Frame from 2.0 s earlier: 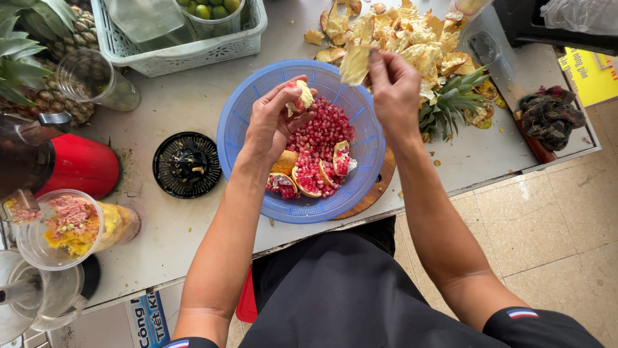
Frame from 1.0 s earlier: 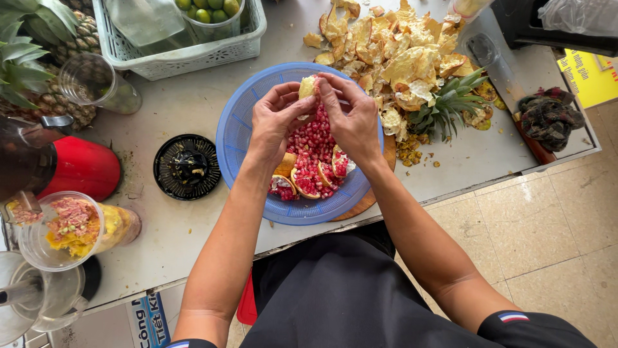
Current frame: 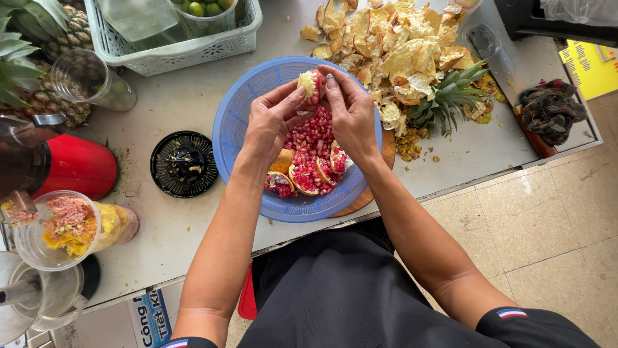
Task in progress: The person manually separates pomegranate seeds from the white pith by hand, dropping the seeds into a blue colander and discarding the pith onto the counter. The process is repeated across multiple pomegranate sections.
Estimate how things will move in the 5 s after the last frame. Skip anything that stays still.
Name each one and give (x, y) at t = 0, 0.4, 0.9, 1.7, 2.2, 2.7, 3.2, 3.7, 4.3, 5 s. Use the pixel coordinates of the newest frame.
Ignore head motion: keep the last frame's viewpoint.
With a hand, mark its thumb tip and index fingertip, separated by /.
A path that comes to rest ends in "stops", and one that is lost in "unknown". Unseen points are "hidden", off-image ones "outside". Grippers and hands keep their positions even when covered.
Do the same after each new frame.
small pomegranate chunk with white pith: (310, 85) (308, 90) (310, 90) (288, 92) (285, 98) (285, 99) (285, 101) (284, 107) (287, 104) (292, 89)
small pith fragment with seeds: hidden hidden hidden (314, 86) (303, 95) (306, 95) (307, 87) (308, 87) (309, 87) hidden
left hand: (300, 91)/(307, 79) (307, 96)/(310, 85) (310, 97)/(310, 84) (274, 83)/(290, 84) (292, 87)/(294, 81) (294, 86)/(298, 83) (294, 87)/(300, 82) (291, 86)/(298, 81) (302, 91)/(302, 83) (287, 86)/(290, 66)
right hand: (329, 81)/(320, 69) (314, 84)/(315, 71) (318, 83)/(313, 71) (314, 99)/(313, 71) (310, 103)/(305, 82) (307, 104)/(305, 82) (318, 94)/(315, 73) (321, 87)/(318, 68) (316, 92)/(318, 64) (309, 94)/(308, 79)

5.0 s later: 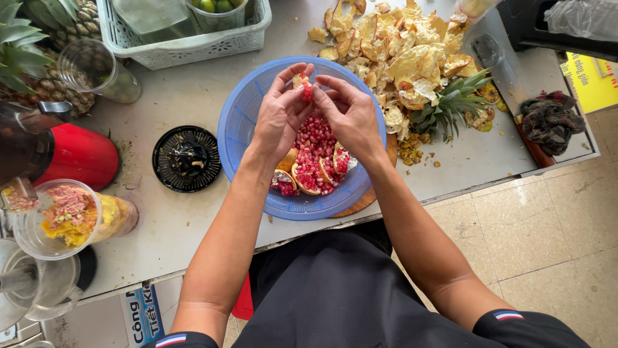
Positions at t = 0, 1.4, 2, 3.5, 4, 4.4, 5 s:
small pomegranate chunk with white pith: (303, 87) (318, 90) (324, 91) (313, 84) (317, 88) stops
left hand: (298, 84)/(302, 65) (312, 87)/(317, 81) (313, 90)/(321, 81) (309, 89)/(311, 78) (308, 85)/(311, 81) (312, 87)/(315, 76) (308, 82)/(312, 73)
right hand: (320, 93)/(320, 78) (331, 80)/(323, 73) (337, 80)/(327, 80) (323, 90)/(322, 85) (325, 90)/(323, 76) (334, 86)/(327, 79) (332, 86)/(328, 82)

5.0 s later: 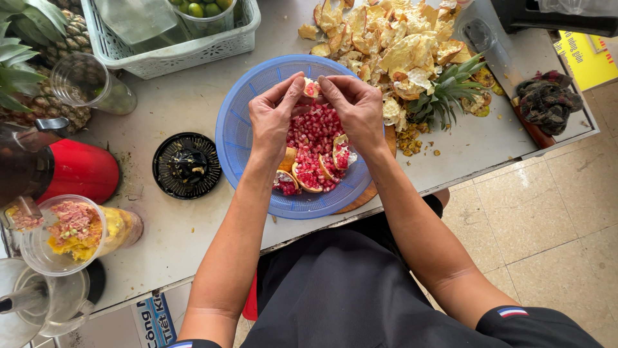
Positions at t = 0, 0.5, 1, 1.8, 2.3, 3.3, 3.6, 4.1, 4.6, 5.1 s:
left hand: (299, 83)/(303, 74) (296, 87)/(297, 73) (305, 90)/(303, 76) (310, 90)/(303, 69) (302, 81)/(301, 67) (278, 107)/(281, 100) (276, 98)/(278, 101) (276, 103)/(277, 104) (281, 120)/(294, 114) (287, 129)/(289, 122)
right hand: (324, 86)/(319, 82) (358, 53)/(364, 43) (316, 81)/(314, 82) (321, 87)/(312, 73) (318, 89)/(313, 75) (321, 109)/(325, 112) (330, 113)/(323, 112) (322, 106)/(327, 106) (321, 109)/(311, 103) (313, 114)/(310, 106)

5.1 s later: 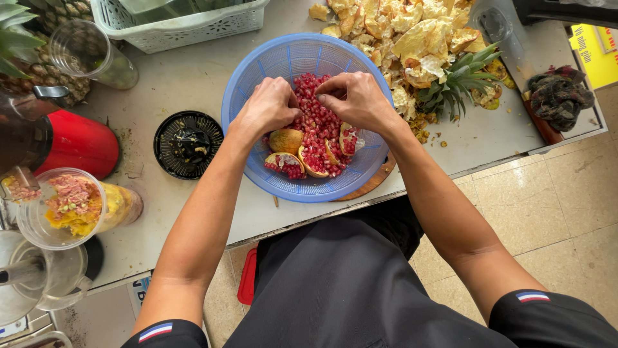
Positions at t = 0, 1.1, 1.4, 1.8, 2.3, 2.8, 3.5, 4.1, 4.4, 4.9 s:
left hand: (295, 113)/(297, 107) (372, 32)/(379, 13) (369, 39)/(391, 33) (358, 22)/(348, 17) (279, 81)/(282, 78) (286, 117)/(286, 110) (300, 107)/(307, 101) (303, 117)/(306, 108) (300, 128)/(305, 123) (326, 116)/(334, 109)
right hand: (323, 98)/(320, 91) (392, 34)/(394, 17) (419, 40)/(413, 29) (383, 29)/(379, 17) (290, 110)/(288, 109) (308, 83)/(308, 82) (345, 110)/(333, 112) (344, 114)/(329, 112) (353, 121)/(333, 128) (395, 43)/(395, 18)

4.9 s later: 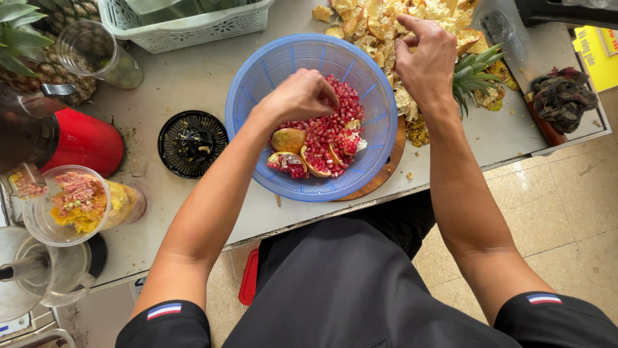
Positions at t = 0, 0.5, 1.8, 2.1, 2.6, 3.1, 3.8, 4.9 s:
pomegranate wedge with rind and white membrane: (349, 141) (349, 141) (349, 141) (349, 141) (354, 143) (353, 143) (331, 95) (336, 116)
left hand: (331, 112)/(339, 106) (327, 123)/(329, 118) (342, 77)/(341, 72) (344, 72)/(341, 66) (352, 159)/(353, 131) (347, 159)/(358, 124) (334, 120)/(351, 56) (349, 79)/(350, 70)
right hand: (401, 39)/(401, 14) (359, 82)/(354, 75) (345, 71)/(346, 68) (351, 62)/(349, 63) (394, 45)/(396, 34) (369, 64)/(368, 55) (357, 84)/(355, 83) (359, 75)/(356, 73)

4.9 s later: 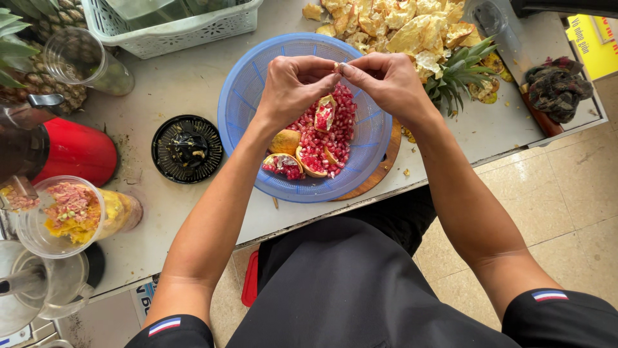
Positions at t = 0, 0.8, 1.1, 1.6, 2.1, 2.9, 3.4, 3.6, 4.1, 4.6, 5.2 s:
pomegranate wedge with rind and white membrane: (325, 113) (325, 113) (326, 110) (325, 89) (315, 58) (318, 43) (325, 39) (326, 40) (330, 41) (332, 44) (322, 44)
left hand: (336, 76)/(337, 66) (318, 75)/(314, 54) (333, 118)/(308, 119) (326, 93)/(317, 86) (291, 25)/(304, 63) (307, 35)/(309, 51) (315, 33)/(315, 43) (316, 36)/(315, 46) (319, 37)/(315, 48) (322, 40)/(318, 52) (309, 27)/(315, 48)
right hand: (346, 71)/(343, 69) (391, 28)/(393, 23) (343, 75)/(340, 71) (330, 71)/(331, 66) (324, 46)/(318, 46) (328, 51)/(333, 32) (329, 49)/(333, 34) (328, 51)/(332, 35) (330, 54)/(339, 30) (333, 56)/(343, 28) (329, 58)/(329, 39)

